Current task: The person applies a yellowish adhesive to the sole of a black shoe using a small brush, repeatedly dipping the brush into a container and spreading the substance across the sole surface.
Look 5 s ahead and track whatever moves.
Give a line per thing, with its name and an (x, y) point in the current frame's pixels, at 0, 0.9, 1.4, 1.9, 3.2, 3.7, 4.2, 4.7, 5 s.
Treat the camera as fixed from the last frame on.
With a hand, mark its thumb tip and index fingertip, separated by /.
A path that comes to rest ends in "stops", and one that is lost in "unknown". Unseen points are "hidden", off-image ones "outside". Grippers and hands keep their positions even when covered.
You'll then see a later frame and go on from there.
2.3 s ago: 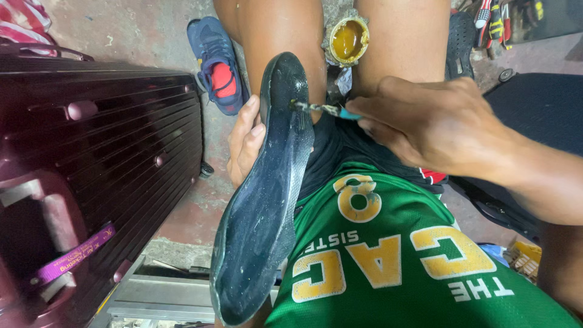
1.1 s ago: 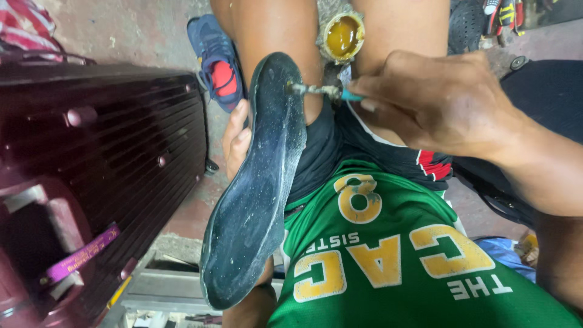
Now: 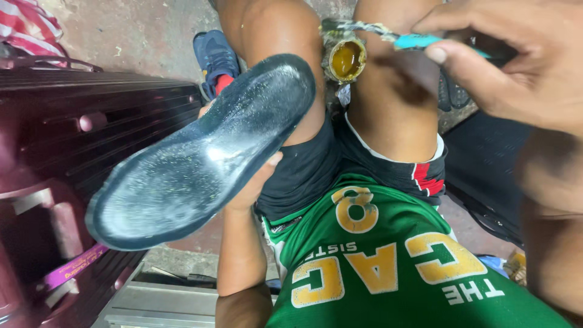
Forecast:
black rubber shoe sole: (208, 153) (250, 183) (286, 137) (326, 136) (229, 107) (238, 108) (249, 104) (256, 104) (263, 104)
teal-handled toothbrush: (412, 42) (389, 107) outside outside (352, 44) (580, 7) (480, 31) (448, 79) (339, 26)
left hand: (284, 152)/(228, 108) (260, 110)/(272, 103) (335, 151)/(304, 110) (279, 138)/(303, 97) (184, 121)/(216, 73) (207, 114)/(217, 61) (223, 110)/(225, 54) (229, 114)/(233, 56) (238, 111)/(247, 56)
right hand: (435, 47)/(423, 35) (416, 108)/(390, 102) outside/(376, 41) outside (373, 46)/(366, 37) (532, 18)/(486, 8) (502, 20)/(469, 9) (446, 73)/(425, 61) (367, 33)/(349, 18)

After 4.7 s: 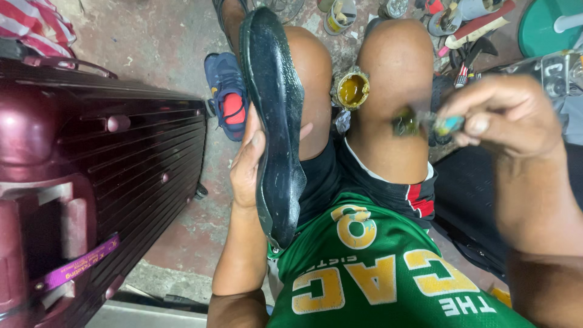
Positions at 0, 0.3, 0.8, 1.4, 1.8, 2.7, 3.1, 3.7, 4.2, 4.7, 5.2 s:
black rubber shoe sole: (278, 128) (284, 129) (282, 125) (274, 103) (260, 95) (264, 97) (264, 85) (258, 84) (257, 79) (250, 71) (232, 79)
teal-handled toothbrush: (448, 124) (360, 71) (356, 99) (341, 83) (332, 118) (327, 17) (316, 64) (318, 63) (315, 84) (318, 100) (394, 95)
left hand: (256, 134)/(261, 84) (264, 132)/(273, 86) (262, 130)/(272, 85) (256, 116)/(258, 68) (232, 106)/(261, 60) (241, 107)/(272, 66) (234, 93)/(255, 61) (229, 94)/(246, 62) (219, 81)/(250, 60) (211, 69)/(250, 47) (198, 94)/(237, 54)
right hand: (447, 119)/(429, 107) (384, 79)/(370, 66) (378, 107)/(359, 92) (364, 96)/(346, 78) (357, 121)/(339, 101) (315, 81)/(335, 55) (337, 90)/(323, 62) (338, 78)/(325, 53) (339, 97)/(322, 76) (335, 113)/(321, 91) (426, 122)/(420, 101)

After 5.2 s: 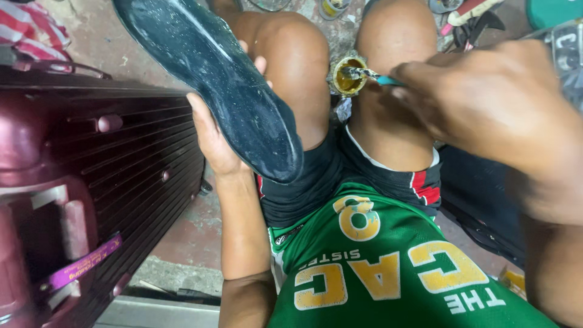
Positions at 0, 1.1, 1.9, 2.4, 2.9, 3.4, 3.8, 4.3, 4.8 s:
black rubber shoe sole: (219, 77) (235, 65) (186, 52) (221, 53) (217, 54) (221, 59) (230, 71) (240, 75) (241, 74)
teal-handled toothbrush: (385, 80) (329, 63) (386, 127) (298, 45) (301, 110) (315, 120) (295, 79) (309, 99) (316, 89)
left hand: (185, 95)/(222, 51) (202, 81)/(248, 46) (162, 82)/(200, 44) (189, 70)/(226, 41) (187, 74)/(193, 33) (185, 73)/(205, 34) (194, 72)/(210, 35) (202, 78)/(209, 36) (198, 76)/(209, 34)
right hand: (421, 106)/(414, 85) (381, 80)/(372, 61) (414, 128)/(398, 112) (333, 61)/(313, 38) (333, 125)/(307, 103) (346, 134)/(324, 113) (329, 96)/(307, 80) (347, 113)/(321, 96) (349, 100)/(325, 83)

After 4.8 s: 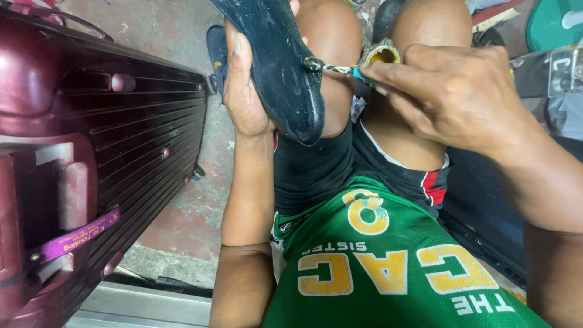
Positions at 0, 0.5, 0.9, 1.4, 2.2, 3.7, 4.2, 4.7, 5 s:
black rubber shoe sole: (276, 47) (281, 47) (263, 41) (265, 39) (276, 48) (256, 39) (249, 38) (244, 41) (252, 42)
teal-handled toothbrush: (358, 74) (341, 15) (367, 84) (364, 111) (357, 93) hidden (376, 84) (368, 97) (370, 80)
left hand: (232, 41)/outside (234, 37)/outside (213, 32)/outside (219, 40)/(247, 3) (249, 62)/(250, 13) (248, 91)/(247, 35) (250, 95)/(248, 37) (257, 100)/(260, 42) (266, 105)/(265, 45)
right hand: (390, 90)/(370, 68) (378, 41)/(357, 19) (392, 94)/(371, 69) (393, 126)/(369, 104) (380, 107)/(360, 85) (534, 106)/(506, 97) (412, 102)/(402, 76) (402, 112)/(377, 92) (405, 106)/(384, 82)

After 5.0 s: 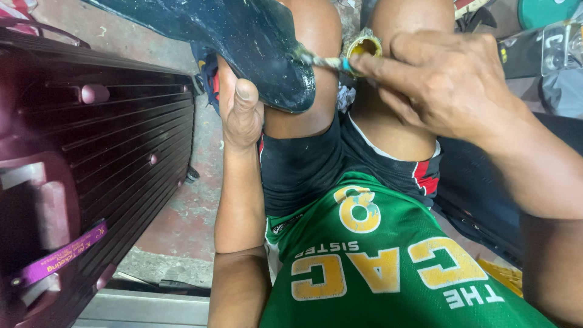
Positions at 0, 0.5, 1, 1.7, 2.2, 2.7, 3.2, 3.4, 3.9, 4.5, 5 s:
black rubber shoe sole: (223, 29) (161, 40) (183, 115) (284, 158) (285, 130) (310, 92) (312, 97) (311, 96) (308, 88) (309, 81) (313, 84)
teal-handled toothbrush: (346, 65) (367, 89) (374, 53) (384, 112) outside outside outside outside outside outside outside
left hand: (240, 96)/(241, 32) (263, 108)/(254, 60) (300, 127)/outside (334, 123)/(266, 79) (311, 111)/(279, 44) (285, 104)/(275, 51) (283, 102)/(280, 50) (280, 101)/(279, 50) (274, 98)/(278, 46) (268, 100)/(277, 47) (261, 95)/(278, 42)
right hand: (384, 90)/(360, 66) (393, 106)/(373, 79) (408, 80)/(387, 55) (408, 119)/(395, 99) (417, 18)/(380, 24) outside outside outside (446, 6)/outside (400, 32)/outside outside

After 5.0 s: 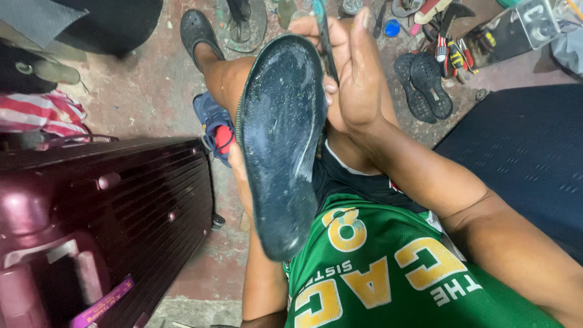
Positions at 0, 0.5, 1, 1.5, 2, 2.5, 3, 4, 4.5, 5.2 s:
black rubber shoe sole: (280, 146) (242, 176) (248, 160) (244, 153) (241, 145) (240, 137) (242, 137) (224, 125) (206, 119) (201, 122)
teal-handled toothbrush: (320, 14) (284, 38) (321, 66) (269, 100) (263, 106) (265, 98) (250, 91) (260, 116) (274, 149) (257, 113)
left hand: (241, 166)/(250, 116) (218, 183)/(232, 122) (217, 197)/(232, 132) (193, 171)/(222, 121) (201, 166)/(226, 122) (203, 162)/(229, 117) (202, 160)/(230, 116) (184, 150)/(217, 103) (161, 148)/(196, 99) (153, 148)/(189, 99)
right hand: (371, 14)/(299, 38) (324, 36)/(272, 62) (334, 79)/(320, 59) (299, 117)/(275, 98) (299, 125)/(271, 101) (297, 118)/(271, 95) (286, 113)/(258, 89) (298, 132)/(261, 109) (308, 155)/(272, 139) (287, 127)/(258, 111)

